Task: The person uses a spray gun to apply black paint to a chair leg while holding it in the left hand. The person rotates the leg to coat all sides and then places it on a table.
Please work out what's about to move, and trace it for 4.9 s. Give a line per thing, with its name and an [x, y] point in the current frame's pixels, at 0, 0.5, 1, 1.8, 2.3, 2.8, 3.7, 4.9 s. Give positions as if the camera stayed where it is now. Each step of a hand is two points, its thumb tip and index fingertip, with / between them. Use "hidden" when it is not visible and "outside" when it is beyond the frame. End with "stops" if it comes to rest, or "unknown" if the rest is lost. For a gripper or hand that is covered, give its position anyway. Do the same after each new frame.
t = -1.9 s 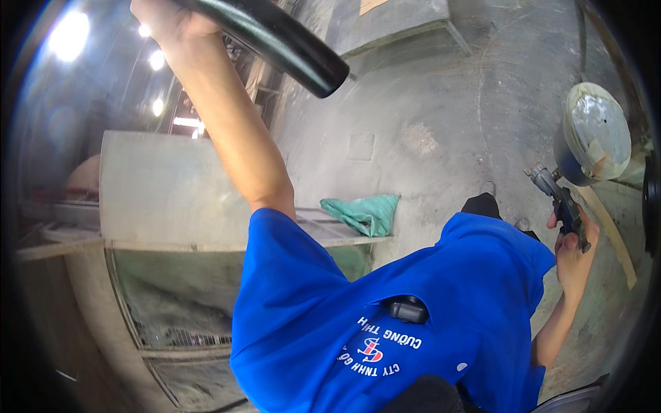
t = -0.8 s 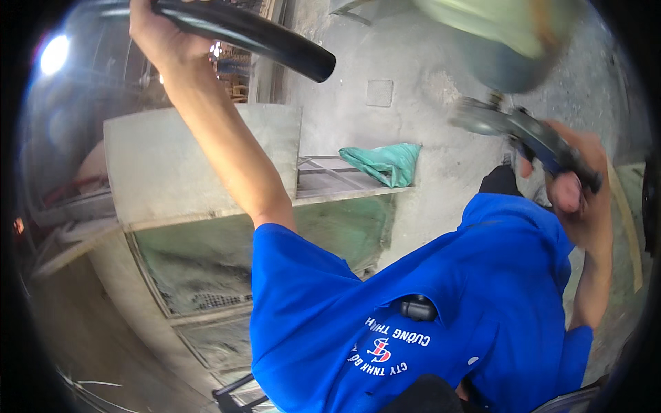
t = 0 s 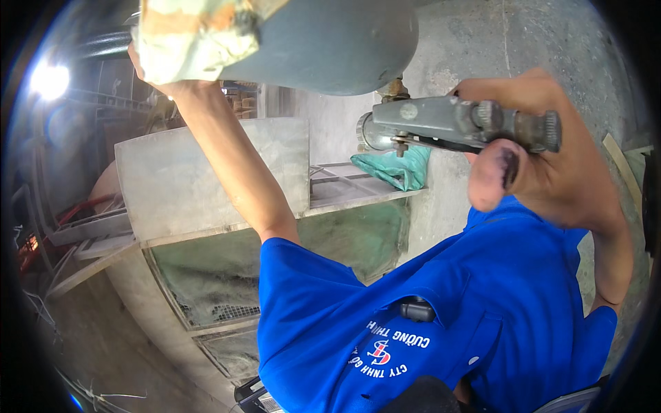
paint spray gun with cup: [423, 112] [503, 59] [612, 123] [641, 214] [632, 244] [626, 228] [597, 241] [583, 246]
black wooden chair: [103, 44] [213, 67] [226, 110] [168, 88] outside [225, 155] [211, 77] [189, 81]
left hand: [144, 25]/[150, 9] [159, 40]/[165, 36] [174, 82]/[170, 71] unknown
right hand: [475, 145]/[470, 98] [529, 102]/[533, 113] [614, 169]/[603, 158] [636, 266]/[621, 230] [620, 288]/[613, 251] [622, 281]/[611, 253] [591, 321]/[593, 250] [581, 312]/[591, 282]

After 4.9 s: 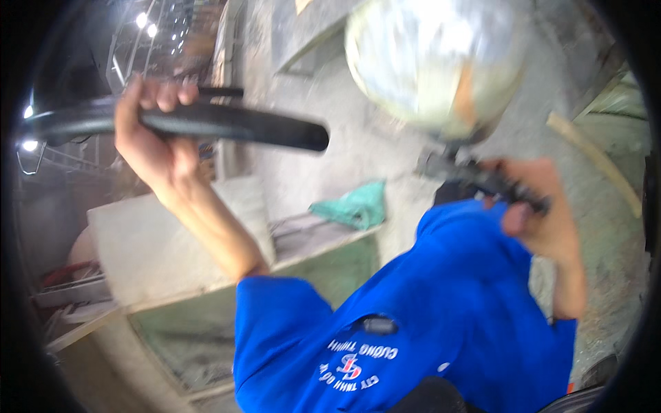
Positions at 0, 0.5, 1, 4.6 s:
paint spray gun with cup: [460, 160] [519, 143] [539, 133] [497, 108]
black wooden chair: [196, 121] [150, 182] [152, 216] [312, 99]
left hand: [133, 85]/[135, 100] [179, 166]/[167, 162] [183, 207]/[174, 201] [110, 83]/[131, 65]
right hand: [497, 209]/[487, 182] [525, 179]/[525, 177] [557, 163]/[538, 165] [524, 139]/[518, 139]

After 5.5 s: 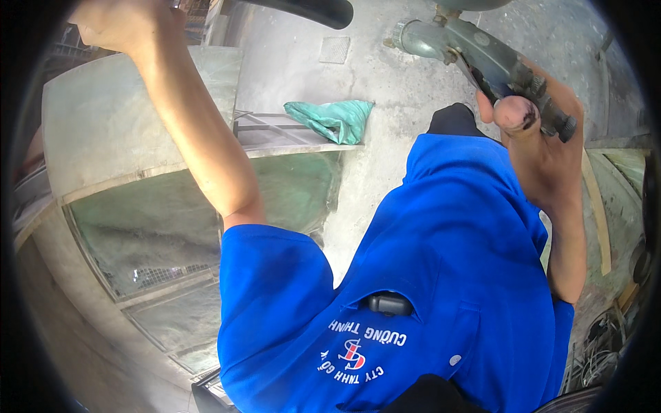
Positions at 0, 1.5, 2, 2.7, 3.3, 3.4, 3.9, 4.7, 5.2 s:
paint spray gun with cup: [477, 52] [403, 49] [578, 215] [609, 174] [592, 170] [594, 171] stops
black wooden chair: [294, 5] [180, 161] [201, 179] [149, 233] [251, 355] [251, 378] outside [218, 408] [217, 410]
right hand: [477, 109]/[466, 75] [415, 76]/[422, 75] [576, 235]/[549, 236] [615, 206]/[596, 217] [603, 194]/[594, 204] [605, 191]/[596, 203] [605, 194]/[599, 204] [600, 202]/[597, 211] [601, 201]/[598, 212]

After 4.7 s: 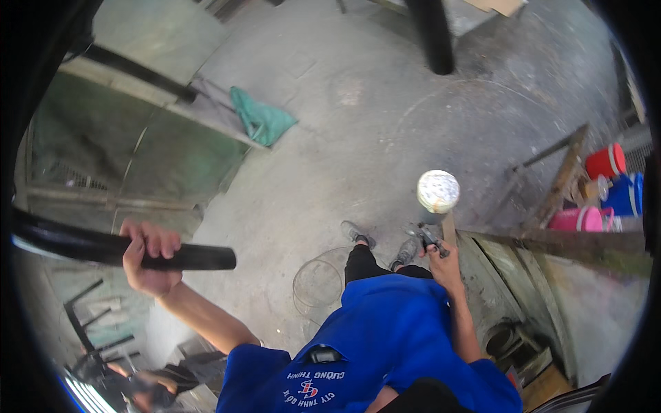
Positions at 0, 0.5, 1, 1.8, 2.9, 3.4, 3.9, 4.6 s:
paint spray gun with cup: [431, 225] [432, 226] [502, 189] [512, 214] [488, 134] [544, 75] [586, 87] [596, 72]
black wooden chair: [108, 248] [104, 253] [106, 267] [55, 185] outside stops
left hand: [132, 241]/[136, 239] [131, 247]/[132, 244] [121, 260]/[125, 258] [103, 241]/[105, 241] [224, 235]/[209, 239] [384, 198]/[378, 198] [468, 6]/[465, 2] outside
right hand: [427, 245]/[425, 253] [428, 244]/[426, 254] [500, 223]/[488, 221] [522, 246]/[507, 233] [493, 148]/[481, 162] [549, 80]/[534, 94] [589, 84]/[575, 95] [600, 72]/[591, 79]

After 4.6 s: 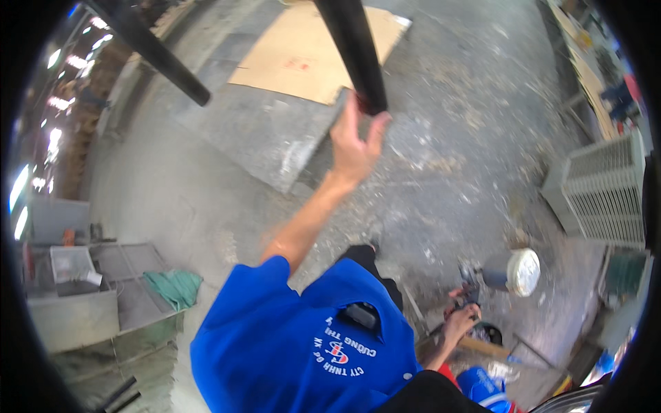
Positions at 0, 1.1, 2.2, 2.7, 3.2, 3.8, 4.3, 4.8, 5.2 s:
paint spray gun with cup: [480, 279] [420, 337] [403, 361] [404, 367] [405, 382] [334, 405] [390, 353] [376, 333] [371, 330]
black wooden chair: [346, 36] [365, 340] outside hidden hidden hidden [225, 364] [152, 286] [145, 293]
left hand: [384, 114]/[356, 85] [327, 337]/[346, 286] outside outside unknown
right hand: [478, 305]/[460, 294] [407, 356]/[400, 341] [398, 384]/[398, 357] [397, 390]/[397, 366] [375, 393]/[387, 376] unknown

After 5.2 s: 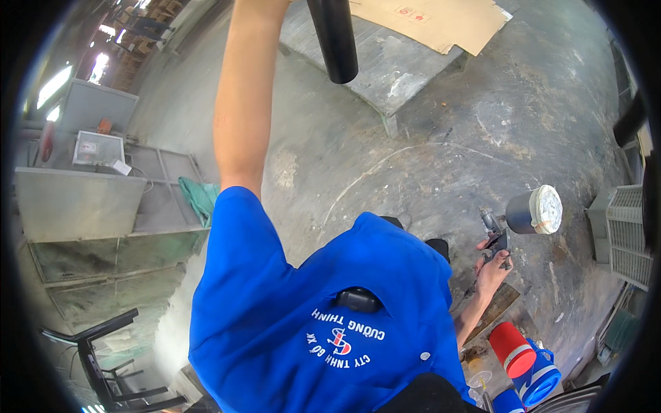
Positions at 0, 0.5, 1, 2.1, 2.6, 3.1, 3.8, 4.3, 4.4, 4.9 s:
paint spray gun with cup: [502, 225] [496, 227] [494, 230] [500, 241] [553, 265] [609, 296] [598, 306] [552, 248] [539, 239] [501, 191]
black wooden chair: [330, 26] [284, 22] outside outside outside outside outside outside outside [126, 292]
left hand: outside outside outside outside outside [238, 3]/outside outside outside outside unknown
right hand: [508, 249]/[490, 238] [501, 250]/[481, 244] [491, 245]/[473, 253] [493, 252]/[475, 260] [538, 281]/[527, 279] [596, 330]/[586, 296] [586, 336]/[584, 299] [555, 285]/[536, 272] [544, 273]/[524, 263] [502, 212]/[488, 215]

